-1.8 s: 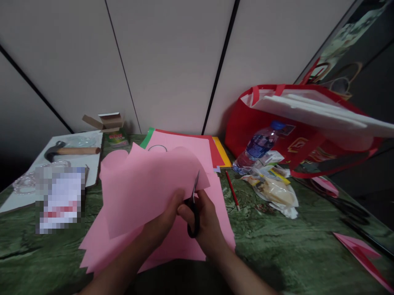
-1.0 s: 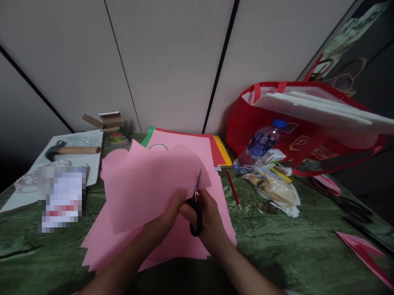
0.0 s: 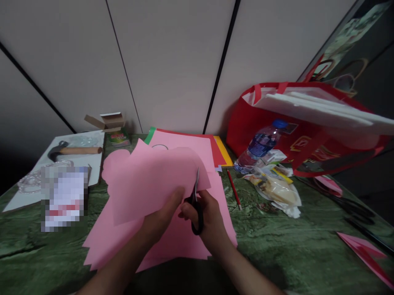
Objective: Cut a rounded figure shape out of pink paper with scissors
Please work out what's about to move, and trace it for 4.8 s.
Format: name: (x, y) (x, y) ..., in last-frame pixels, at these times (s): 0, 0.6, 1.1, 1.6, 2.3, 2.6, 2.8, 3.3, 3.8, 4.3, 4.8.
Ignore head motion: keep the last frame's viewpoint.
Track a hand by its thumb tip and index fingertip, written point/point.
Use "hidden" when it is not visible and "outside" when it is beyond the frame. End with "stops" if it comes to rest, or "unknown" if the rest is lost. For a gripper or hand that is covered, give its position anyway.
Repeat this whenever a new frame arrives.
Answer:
pink paper sheet with curved edges: (158, 178) (157, 176) (156, 174) (149, 175) (154, 173) (155, 172) (155, 171) (156, 169) (156, 169) (156, 167) (157, 165)
right hand: (177, 204)/(184, 197) (175, 205)/(186, 199) (176, 206)/(185, 199) (175, 207)/(189, 194) (179, 207)/(191, 194) (178, 207)/(190, 192) stops

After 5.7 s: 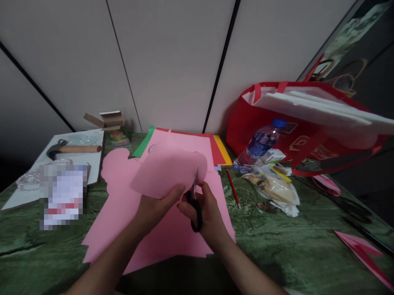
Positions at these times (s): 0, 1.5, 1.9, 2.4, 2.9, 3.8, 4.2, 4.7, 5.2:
pink paper sheet with curved edges: (167, 168) (166, 167) (167, 166) (175, 168) (169, 165) (169, 164) (170, 163) (174, 160) (170, 166)
left hand: (181, 185)/(178, 183) (179, 186)/(175, 188) (178, 185)/(175, 192) (182, 182)/(184, 182) (182, 185)/(182, 177) (179, 184)/(179, 180) (178, 183)/(175, 176) (175, 178)/(172, 174) (179, 184)/(176, 172)

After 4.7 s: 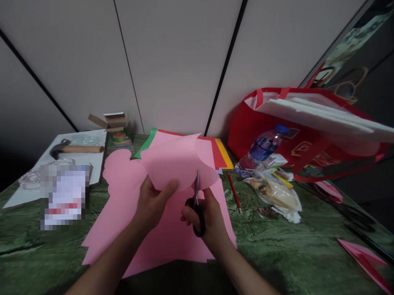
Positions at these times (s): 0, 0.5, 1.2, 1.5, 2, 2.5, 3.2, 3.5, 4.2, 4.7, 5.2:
pink paper sheet with curved edges: (177, 163) (173, 169) (170, 167) (171, 167) (171, 166) (173, 167) (174, 165) (174, 165) (175, 165) (176, 166) (168, 169)
left hand: (178, 181)/(175, 177) (182, 187)/(179, 175) (182, 188)/(174, 170) (182, 188)/(175, 171) (181, 187)/(178, 183) (185, 190)/(181, 177) (183, 188)/(181, 185) (182, 188)/(180, 183) (181, 186)/(177, 179) (179, 185)/(173, 176) (179, 182)/(181, 179)
right hand: (179, 207)/(192, 189) (176, 213)/(193, 190) (176, 210)/(192, 185) (176, 210)/(193, 186) (176, 208)/(193, 183) (179, 209)/(193, 184) (179, 207)/(190, 180) (181, 207)/(191, 182) (183, 207)/(191, 190) (180, 206)/(192, 192) (175, 211)/(186, 184)

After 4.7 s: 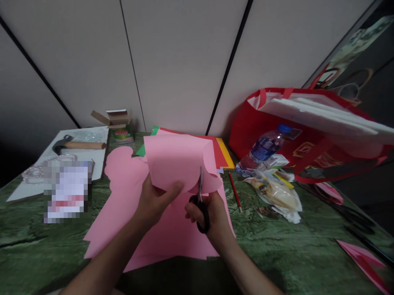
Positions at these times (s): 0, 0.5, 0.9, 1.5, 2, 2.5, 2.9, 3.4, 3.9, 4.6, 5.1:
black-handled scissors: (200, 200) (193, 203) (195, 202) stops
pink paper sheet with curved edges: (179, 163) (171, 166) (176, 166) (176, 169) (176, 170) (175, 170) (176, 170) (175, 169) (175, 167) (171, 167) (177, 170)
left hand: (181, 182)/(175, 174) (181, 179)/(184, 177) (183, 184)/(183, 182) (187, 186)/(186, 196) (187, 186)/(186, 196) (187, 187)/(186, 201) (187, 186)/(186, 194) (186, 186)/(186, 192) (183, 186)/(184, 190) (180, 180)/(177, 189) (185, 185)/(183, 185)
right hand: (182, 203)/(193, 189) (177, 207)/(187, 182) (177, 212)/(185, 197) (178, 210)/(187, 202) (179, 207)/(187, 203) (177, 207)/(186, 205) (179, 206)/(186, 204) (181, 206)/(187, 204) (181, 205)/(187, 205) (177, 208)/(184, 208) (176, 210)/(188, 205)

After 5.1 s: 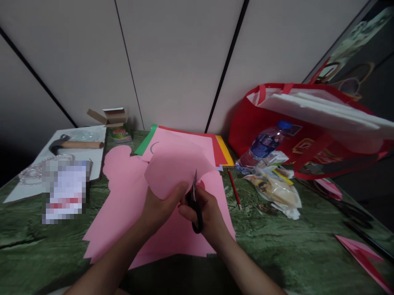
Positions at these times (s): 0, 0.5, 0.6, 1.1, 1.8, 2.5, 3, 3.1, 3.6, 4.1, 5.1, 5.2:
pink paper sheet with curved edges: (175, 169) (174, 167) (174, 168) (174, 168) (175, 167) (176, 166) (178, 164) (178, 164) (184, 155) (183, 161) (182, 167) (182, 167)
left hand: (184, 184)/(182, 184) (183, 184)/(181, 185) (183, 184)/(180, 187) (185, 185)/(182, 191) (183, 185)/(181, 194) (181, 183)/(178, 199) (178, 177)/(177, 189) (178, 175)/(173, 178) (180, 179)/(169, 169) (186, 183)/(184, 192) stops
right hand: (175, 209)/(186, 204) (177, 209)/(186, 204) (176, 208)/(186, 205) (177, 209)/(185, 205) (179, 209)/(186, 204) (181, 206)/(185, 204) (181, 204)/(186, 205) (179, 204)/(185, 205) stops

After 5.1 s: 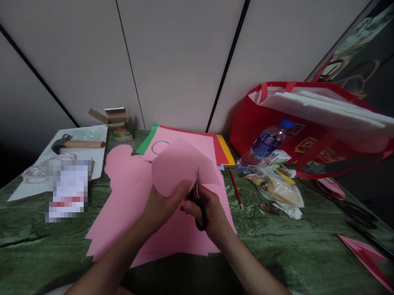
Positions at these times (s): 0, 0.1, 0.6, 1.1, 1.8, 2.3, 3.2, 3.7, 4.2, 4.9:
pink paper sheet with curved edges: (183, 166) (183, 166) (183, 165) (185, 165) (186, 163) (185, 162) (188, 168) (193, 167) stops
left hand: (187, 182)/(187, 193) (186, 182)/(186, 192) (186, 182)/(184, 197) (185, 181)/(185, 189) (183, 179)/(181, 188) (181, 177)/(181, 186) (186, 184)/(185, 198) (187, 184)/(187, 192) (185, 184)/(184, 192) (185, 183)/(184, 198)
right hand: (180, 204)/(187, 199) (179, 204)/(186, 198) (180, 202)/(187, 200) (180, 201)/(189, 202) (182, 200)/(190, 204) (182, 201)/(189, 207) (179, 205)/(185, 201) (180, 206)/(186, 201) stops

